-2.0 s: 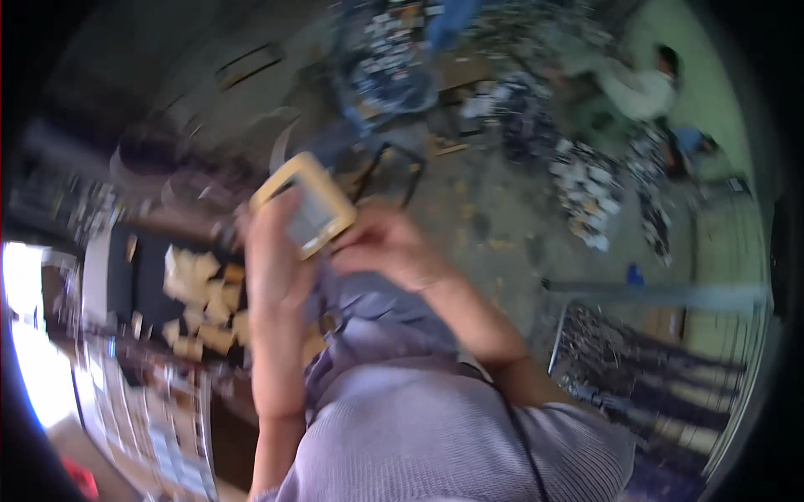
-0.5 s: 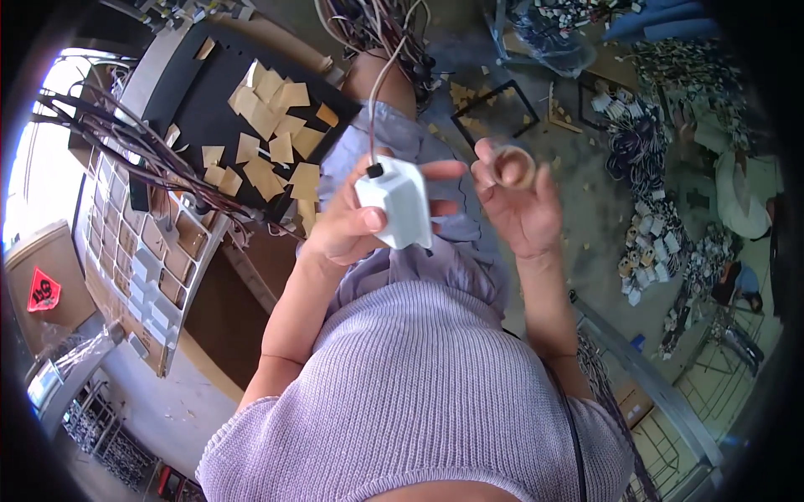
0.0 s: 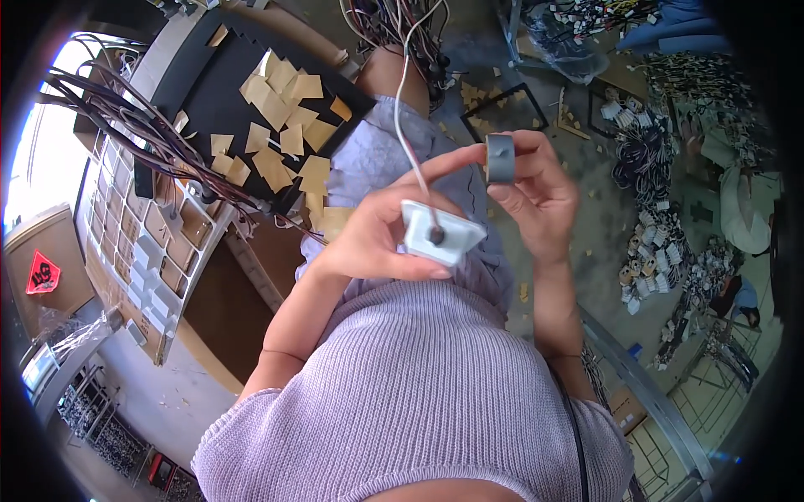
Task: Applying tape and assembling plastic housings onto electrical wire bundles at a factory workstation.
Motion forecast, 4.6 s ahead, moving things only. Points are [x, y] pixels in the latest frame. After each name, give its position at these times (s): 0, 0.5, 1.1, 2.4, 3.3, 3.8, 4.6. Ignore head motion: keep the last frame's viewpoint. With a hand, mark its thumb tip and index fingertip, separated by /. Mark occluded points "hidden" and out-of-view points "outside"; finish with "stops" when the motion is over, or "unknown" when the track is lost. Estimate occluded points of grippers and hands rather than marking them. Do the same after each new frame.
white plastic housing with attached cable: [441, 235] [448, 219] [447, 229] [455, 152] [569, 189] [604, 161] [660, 109]
small grey tape roll: [500, 158] [485, 180] [448, 171] [527, 173] [631, 185] [678, 192] [682, 229]
left hand: [444, 273]/[459, 227] [452, 270]/[467, 214] [437, 243]/[461, 211] [482, 180]/[485, 128] [586, 228]/[595, 191] [610, 203]/[641, 98] [687, 168]/[674, 90]
right hand: [488, 193]/[505, 170] [501, 193]/[474, 155] [480, 167]/[485, 159] [527, 195]/[529, 142] [681, 182]/[600, 156] [675, 225]/[688, 161] [660, 230]/[705, 220]

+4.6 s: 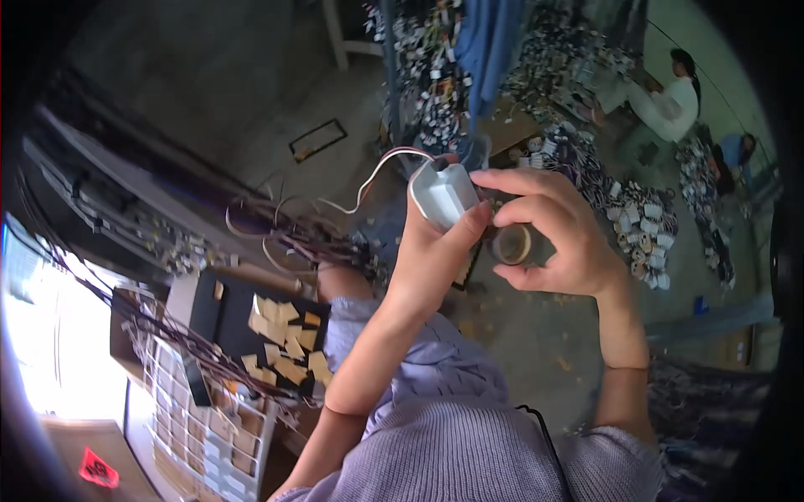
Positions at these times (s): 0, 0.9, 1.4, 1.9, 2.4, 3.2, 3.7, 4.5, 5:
white plastic housing with attached cable: [443, 195] [631, 198] [644, 214] [642, 219] [654, 218] [650, 217] [630, 205] [368, 353] [356, 326]
small grey tape roll: [511, 243] [647, 285] [657, 296] [657, 303] [665, 306] [661, 307] [654, 304] [399, 322] [390, 275]
left hand: [483, 207]/[451, 164] [651, 231]/[629, 163] [660, 246]/[641, 179] [661, 252]/[639, 187] [669, 253]/[644, 187] [669, 252]/[646, 187] [645, 256]/[633, 195] [386, 359]/[376, 328] [378, 332]/[363, 300]
right hand: [506, 258]/[511, 223] [631, 302]/[651, 276] [642, 312]/[666, 288] [642, 322]/[665, 298] [649, 323]/[673, 300] [644, 326]/[667, 298] [634, 327]/[655, 301] [396, 337]/[393, 314] [392, 297]/[376, 266]

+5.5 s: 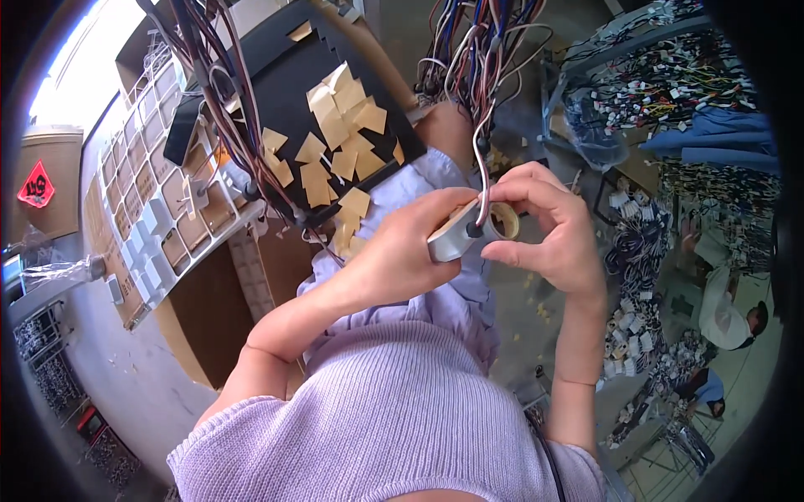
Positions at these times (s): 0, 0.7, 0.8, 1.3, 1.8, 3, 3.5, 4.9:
white plastic housing with attached cable: [455, 233] [464, 246] [465, 243] [483, 242] [390, 176] [428, 239] [433, 230] [452, 192]
small grey tape roll: [501, 221] [506, 253] [505, 249] [395, 402] [444, 234] [470, 233] [475, 225] [486, 207]
left hand: [457, 261]/[478, 199] [463, 272]/[486, 214] [465, 267]/[486, 210] [474, 247]/[489, 202] [423, 192]/[413, 158] [436, 279]/[446, 225] [445, 273]/[454, 216] [455, 226]/[466, 199]
right hand: [486, 256]/[494, 201] [502, 285]/[498, 238] [502, 277]/[494, 235] [499, 304]/[515, 188] [476, 250]/[469, 239] [467, 249]/[475, 220] [505, 217]/[495, 214] [484, 228]/[486, 199]

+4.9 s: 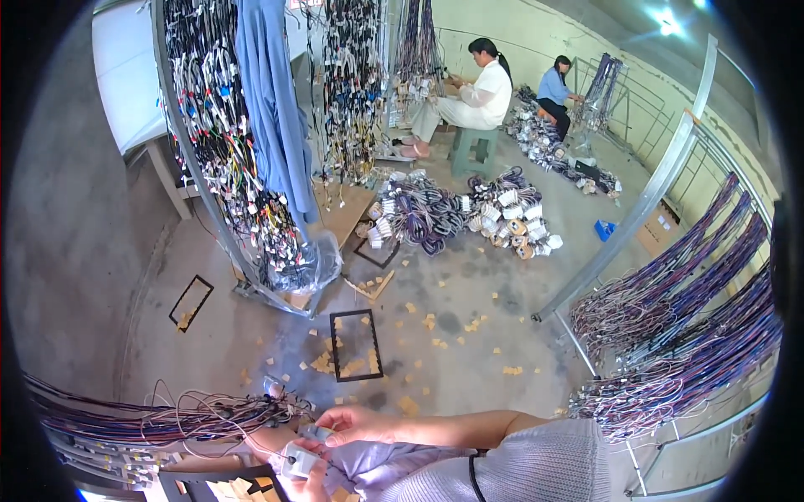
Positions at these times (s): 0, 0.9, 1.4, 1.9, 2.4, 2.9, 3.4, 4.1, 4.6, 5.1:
white plastic housing with attached cable: [299, 461] [296, 450] [295, 447] [295, 451] [307, 461] [328, 458] [330, 457] [360, 492] [363, 489] [351, 456]
small grey tape roll: [319, 434] [322, 469] [317, 466] [315, 471] [322, 446] [323, 437] [337, 451] [320, 473] [319, 470] [343, 438]
left hand: [322, 466]/[309, 450] [294, 451]/[299, 431] [299, 446]/[307, 428] [305, 465]/[302, 440] [332, 460]/[299, 442] [346, 459]/[314, 438] [346, 456]/[311, 440] outside/[390, 476] outside/[390, 472] [375, 462]/[359, 445]
right hand: [329, 445]/[315, 431] [327, 485]/[303, 457] [325, 487]/[306, 460] [324, 491]/[305, 465] [328, 463]/[307, 440] [338, 454]/[314, 430] [357, 457]/[318, 449] [348, 465]/[310, 477] [349, 467]/[339, 471] [355, 446]/[342, 446]

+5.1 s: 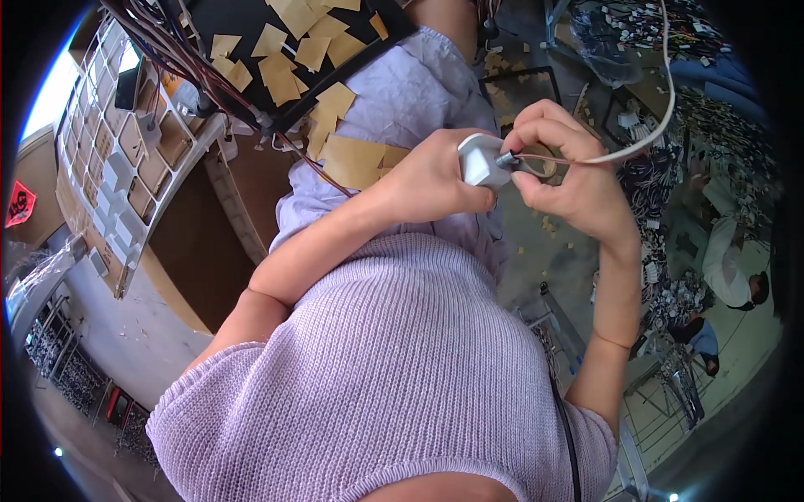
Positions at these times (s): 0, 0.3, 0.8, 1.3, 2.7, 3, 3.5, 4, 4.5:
white plastic housing with attached cable: [484, 162] [477, 139] [482, 244] [475, 239] [473, 216] [471, 160] [475, 194] [475, 181] [465, 171]
small grey tape roll: [536, 163] [507, 173] [514, 176] [495, 152] [511, 168] [519, 164] [512, 163] [498, 142] [494, 158]
left hand: [489, 205]/[504, 172] [479, 158]/[481, 115] [465, 228]/[537, 267] [443, 233]/[509, 300] [470, 229]/[512, 243] [486, 199]/[493, 176] [487, 225]/[500, 208] [478, 208]/[479, 173] [472, 200]/[478, 164]
right hand: [524, 180]/[515, 157] [505, 188]/[503, 149] [561, 254]/[483, 184] [518, 210]/[500, 176] [526, 205]/[497, 155] [550, 167]/[513, 160] [507, 189]/[489, 138] [499, 141]/[501, 125] [507, 179]/[505, 147]

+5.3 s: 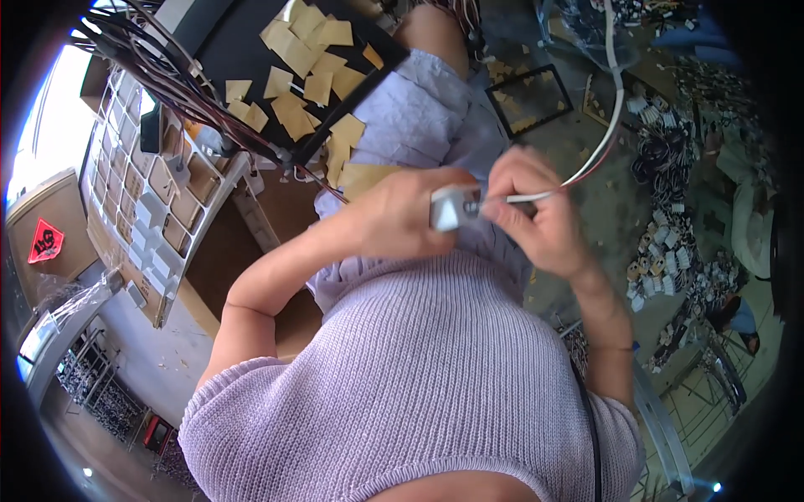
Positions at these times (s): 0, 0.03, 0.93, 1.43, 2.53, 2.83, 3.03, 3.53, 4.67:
white plastic housing with attached cable: [454, 208] [451, 216] [219, 255] [191, 264] [303, 245] hidden hidden hidden hidden
small grey tape roll: hidden hidden [472, 55] hidden [673, 80] [654, 141] [685, 69] [371, 196] [330, 190]
thin white and red cable: hidden hidden hidden hidden [586, 32] [455, 163] [475, 91] [317, 185] [294, 194]
left hand: [451, 237]/[475, 192] [449, 242]/[473, 195] [225, 281]/[237, 190] [216, 259]/[162, 241] [246, 292]/[230, 286] [485, 255]/[459, 137] [376, 210]/[400, 204] [342, 213]/[337, 194] [179, 179]/[153, 190]
right hand: [487, 211]/[501, 204] [486, 219]/[499, 216] [463, 19]/[453, 1] [448, 5]/outside [717, 110]/[627, 14] [744, 158]/[621, 175] unknown

